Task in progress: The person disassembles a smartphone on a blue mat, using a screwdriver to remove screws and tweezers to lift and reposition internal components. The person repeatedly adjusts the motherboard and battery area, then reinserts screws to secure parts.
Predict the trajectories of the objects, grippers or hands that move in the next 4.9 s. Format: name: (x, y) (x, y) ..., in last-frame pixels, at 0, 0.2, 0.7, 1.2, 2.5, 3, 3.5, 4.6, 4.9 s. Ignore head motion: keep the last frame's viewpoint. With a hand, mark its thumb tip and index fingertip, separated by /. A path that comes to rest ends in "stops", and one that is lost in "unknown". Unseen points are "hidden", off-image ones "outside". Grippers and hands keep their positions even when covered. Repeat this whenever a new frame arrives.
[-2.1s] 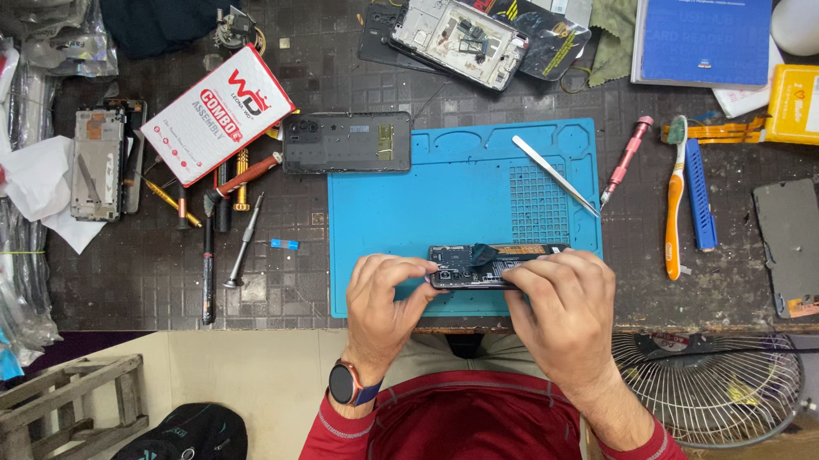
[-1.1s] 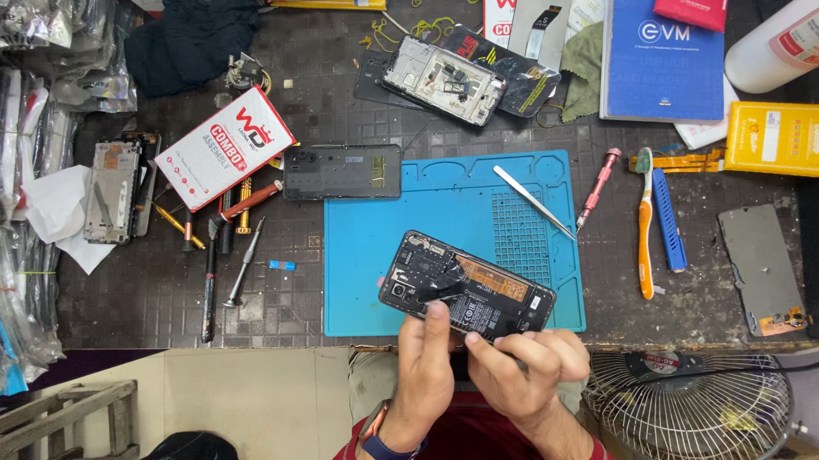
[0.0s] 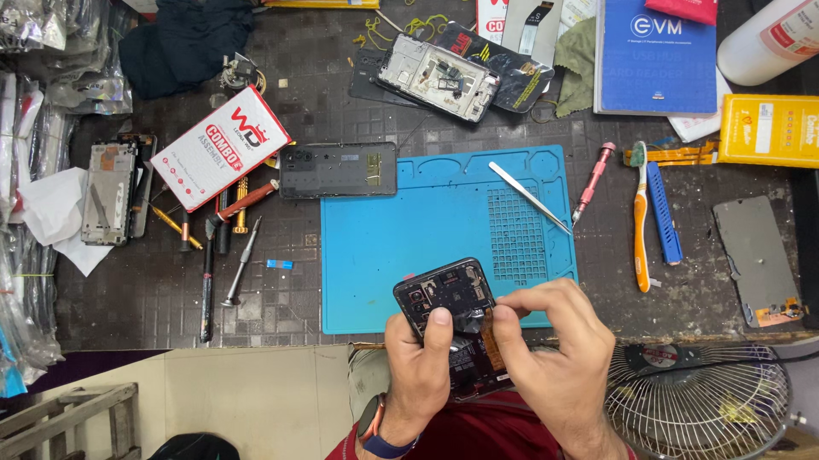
opened smartphone with exposed internals: (458, 328) (461, 329) (462, 326) (439, 282) (454, 272) (456, 269) stops
dark phone back cover: (338, 170) (338, 170) (338, 170) (338, 170) (338, 170) (338, 170) (338, 170) (403, 183) (423, 187)
left hand: (442, 310)/(469, 305) (443, 307)/(470, 310) (444, 302)/(467, 298) (425, 253)/(446, 258) (468, 268)/(472, 231) (469, 268)/(466, 235) (458, 310)/(447, 241) (453, 302)/(443, 239) (455, 300)/(445, 239)
right hand: (502, 306)/(511, 304) (511, 300)/(519, 302) (510, 302)/(516, 301) (523, 291)/(523, 295) (517, 291)/(522, 292) (541, 260)/(546, 257) (411, 199)/(409, 139) (434, 217)/(426, 144) (452, 222)/(447, 151)

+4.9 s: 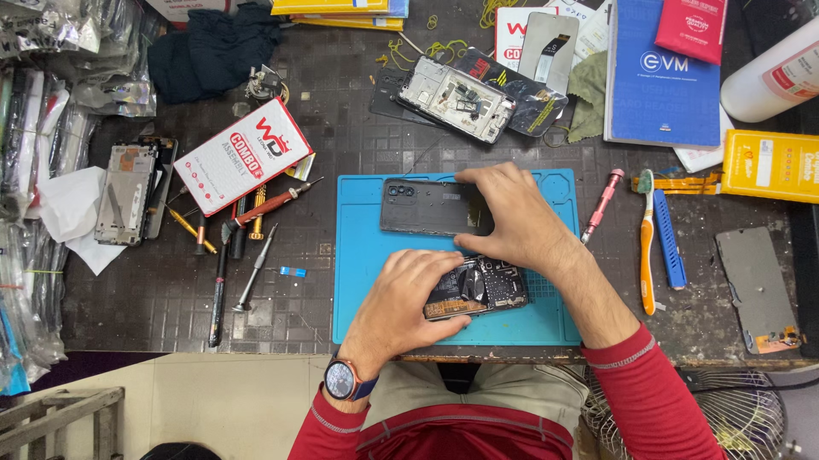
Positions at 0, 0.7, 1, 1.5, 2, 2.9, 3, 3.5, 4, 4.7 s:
pink screwdriver: (600, 208) (599, 193) (636, 170) (550, 192) (542, 192) (550, 261) (546, 262) stops
left hand: (464, 320)/(457, 260) (465, 317)/(462, 250) (465, 318)/(463, 254) (464, 317)/(461, 254) (467, 316)/(463, 255) (467, 316)/(478, 282) stops
right hand: (462, 243)/(461, 175) (587, 207)/(611, 207) (625, 183)/(639, 182) (542, 194)/(549, 184) (536, 196)/(541, 184) (529, 270)/(585, 229) (526, 271)/(580, 231) (523, 272)/(571, 236) stops

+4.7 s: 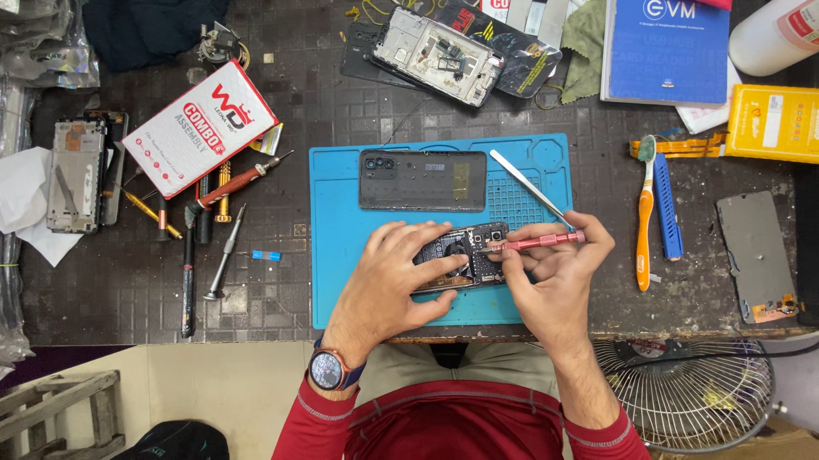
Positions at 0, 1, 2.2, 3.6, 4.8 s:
pink screwdriver: (532, 243) (530, 242) hidden hidden (500, 189)
left hand: (451, 296)/(462, 260) (451, 295)/(462, 261) (452, 296)/(462, 262) (452, 299)/(458, 253) (446, 307)/(427, 217)
right hand: (512, 251)/(561, 216) (508, 253)/(558, 218) (483, 257)/(512, 238) (479, 253)/(478, 217) (484, 197)/(530, 147)

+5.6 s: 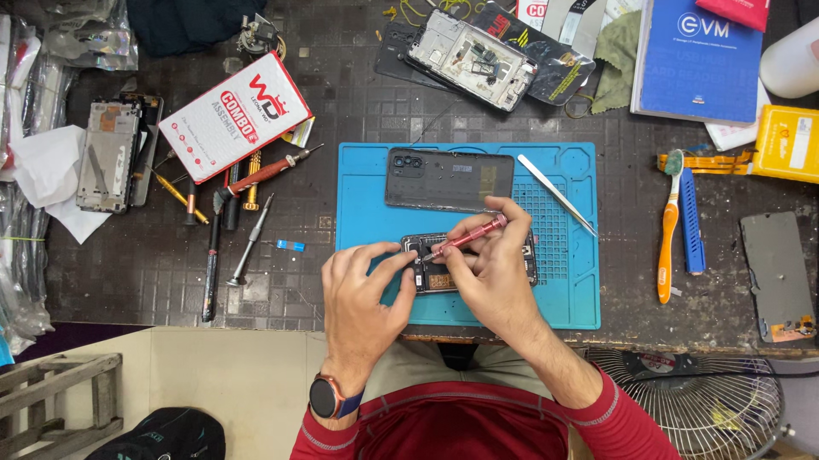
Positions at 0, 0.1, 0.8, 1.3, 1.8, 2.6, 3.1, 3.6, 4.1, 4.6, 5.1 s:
left hand: (409, 274)/(409, 255) (409, 274)/(409, 255) (411, 273)/(411, 255) (409, 274)/(410, 255) (410, 275)/(401, 258) (425, 291)/(405, 253) (430, 295)/(401, 249) (426, 296)/(404, 253) (429, 296)/(405, 257) (427, 308)/(408, 253) (418, 294)/(407, 247)
right hand: (452, 247)/(484, 202) (451, 247)/(484, 202) (451, 256)/(479, 214) (446, 261)/(471, 225) (420, 276)/(398, 252) (432, 270)/(429, 254) (440, 276)/(443, 245) (437, 278)/(436, 242) (421, 272)/(444, 248) (419, 260)/(435, 238) (470, 262)/(463, 231)

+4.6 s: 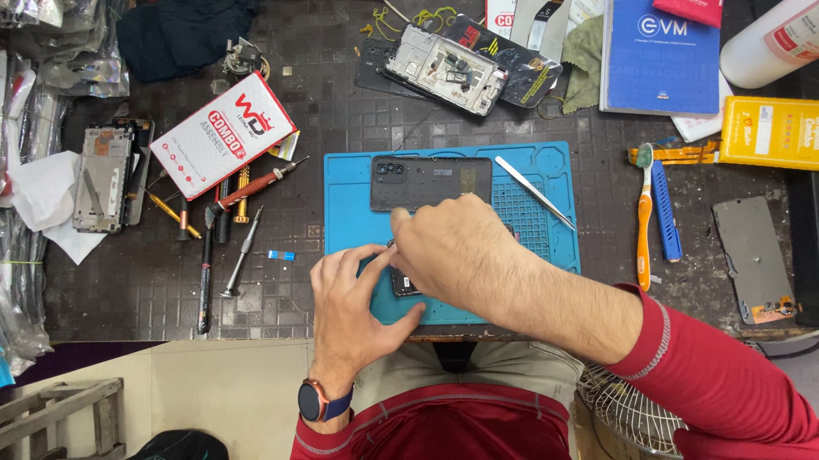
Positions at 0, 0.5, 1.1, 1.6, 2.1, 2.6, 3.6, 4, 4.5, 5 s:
pink screwdriver: hidden hidden hidden (456, 291) hidden hidden hidden hidden (530, 311) (592, 189)
left hand: (417, 308)/(395, 255) (407, 294)/(393, 249) (408, 284)/(393, 247) (414, 293)/(397, 249) (415, 290)/(395, 250) (416, 290)/(396, 252) (421, 294)/(398, 251) (420, 292)/(397, 250) (420, 297)/(390, 233) (420, 296)/(389, 232)
right hand: (406, 261)/(420, 238) (453, 259)/(444, 229) (439, 295)/(436, 279) (437, 288)/(445, 284) (437, 298)/(439, 289) (456, 323)/(438, 288) (486, 314)/(477, 284) (493, 312)/(483, 283) (510, 298)/(514, 276) (573, 188)/(596, 170)

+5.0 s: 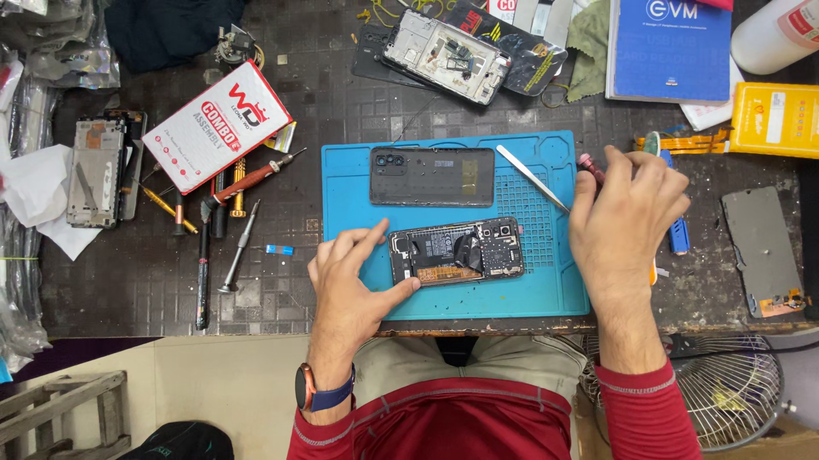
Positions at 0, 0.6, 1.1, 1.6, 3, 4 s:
silver metal tweezers: (534, 179) (555, 208) (483, 288) (485, 289) (476, 289) (472, 287)
right hand: (579, 177)/(603, 158) (555, 227)/(562, 221) (458, 287)/(466, 279) (461, 290)/(470, 282) (451, 288)/(462, 282) (447, 289)/(457, 281)

